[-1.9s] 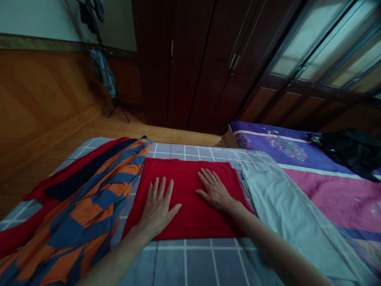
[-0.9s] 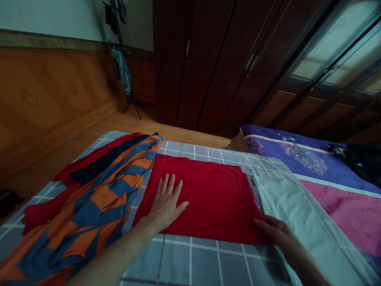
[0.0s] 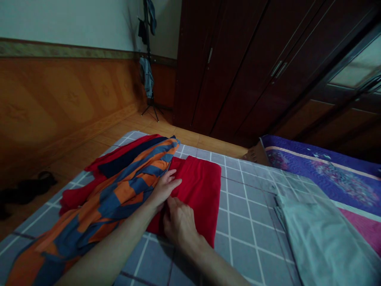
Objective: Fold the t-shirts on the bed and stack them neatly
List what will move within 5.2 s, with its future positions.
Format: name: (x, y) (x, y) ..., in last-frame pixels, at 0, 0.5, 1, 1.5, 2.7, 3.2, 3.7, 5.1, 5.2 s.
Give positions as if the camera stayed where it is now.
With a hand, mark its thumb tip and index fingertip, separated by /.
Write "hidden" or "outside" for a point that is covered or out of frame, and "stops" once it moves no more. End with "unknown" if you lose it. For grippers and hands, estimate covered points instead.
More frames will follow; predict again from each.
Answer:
plain red t-shirt: (193, 195) (188, 202) (186, 202) stops
left hand: (180, 178)/(179, 170) (178, 183)/(183, 164) (171, 175)/(174, 157) (179, 181)/(185, 165) (197, 218)/(197, 186) (207, 246)/(204, 199) (206, 250)/(211, 204) (211, 248)/(211, 198) (211, 248)/(209, 199)
right hand: (170, 214)/(165, 206) (158, 240)/(151, 233) (158, 235)/(151, 227) (154, 241)/(149, 232) (207, 245)/(202, 238) (214, 199)/(207, 192) (197, 188)/(194, 176) (167, 169)/(173, 156) (174, 174)/(178, 161)

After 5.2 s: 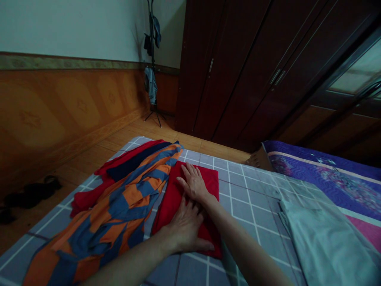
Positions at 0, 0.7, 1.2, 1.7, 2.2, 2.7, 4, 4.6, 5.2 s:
plain red t-shirt: (190, 205) (190, 205) (190, 205) (190, 205) (190, 205) (190, 205) (191, 204) (201, 220) (217, 256)
left hand: (217, 252)/(213, 203) (191, 204)/(188, 183) (191, 194)/(189, 178) (200, 185)/(199, 171) (186, 221)/(189, 199) (180, 222)/(179, 198) (169, 204)/(159, 199) (185, 230)/(182, 225) (190, 198)/(184, 191)
right hand: (178, 178)/(183, 166) (198, 213)/(202, 193) (197, 213)/(202, 192) (197, 214)/(205, 192) (197, 213)/(205, 192) (193, 227)/(197, 200) (219, 193)/(223, 191) (232, 234)/(239, 242) outside/(258, 285)

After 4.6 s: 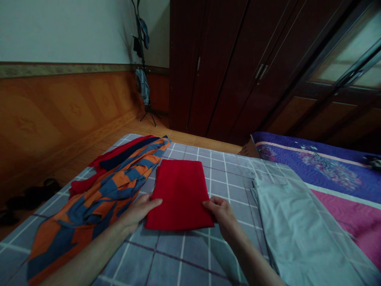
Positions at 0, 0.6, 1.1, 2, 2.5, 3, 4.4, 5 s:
plain red t-shirt: (180, 195) (195, 222) (211, 233) (374, 277) (333, 255) (333, 251) (279, 213) (279, 213)
left hand: (164, 201)/(164, 201) (173, 181)/(169, 176) (181, 192)/(178, 188) (290, 195)/(289, 187) (268, 190)/(268, 182) (262, 191)/(272, 186) (298, 245)/(290, 220) (208, 200)/(212, 179)
right hand: (204, 203)/(209, 209) (225, 239)/(223, 239) (249, 258)/(235, 242) outside outside outside unknown

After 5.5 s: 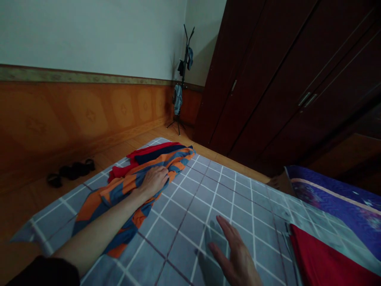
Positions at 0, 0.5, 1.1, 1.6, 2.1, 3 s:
orange and blue striped t-shirt: (131, 195) (159, 212) (170, 218) (179, 235) (185, 255) (202, 229)
left hand: (168, 176)/(168, 176) (184, 201)/(187, 201) (163, 206)/(160, 209) (200, 270)/(203, 272) (160, 267)/(170, 230) (173, 205)/(171, 206)
right hand: (215, 243)/(218, 219) (201, 219)/(201, 212) (217, 211)/(215, 214) (222, 211)/(219, 211) (209, 238)/(214, 220) (209, 267)/(207, 258)

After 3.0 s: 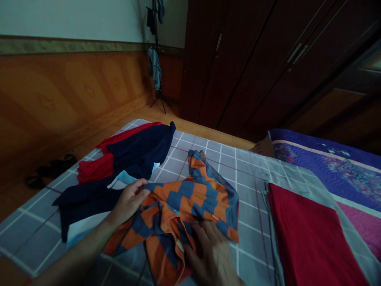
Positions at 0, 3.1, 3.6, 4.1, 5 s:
orange and blue striped t-shirt: (182, 211) (252, 158) (214, 194) (202, 207) (201, 195)
navy t-shirt with light blue panels: (122, 175) (122, 175) (122, 175) (121, 167) (124, 153)
left hand: (152, 190)/(152, 192) (145, 121)/(146, 126) unknown
right hand: (192, 240)/(191, 231) outside unknown

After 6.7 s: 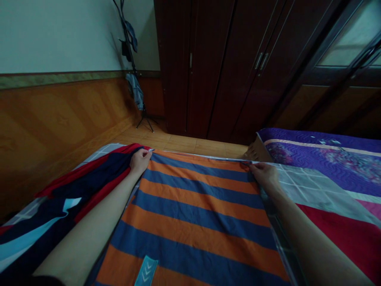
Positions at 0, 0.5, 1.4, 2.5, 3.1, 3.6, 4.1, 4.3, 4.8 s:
orange and blue striped t-shirt: (196, 222) (194, 226) (192, 226) (190, 228) (190, 228) (190, 228) (190, 228) (190, 228) (189, 246)
left hand: (150, 152)/(149, 154) (154, 156)/(154, 151) (156, 158)/(158, 150) (167, 162)/(165, 154) (169, 165)/(167, 155) (215, 182)/(215, 166) (157, 186)/(160, 171) (138, 202)/(138, 183) (75, 259)/(72, 265)

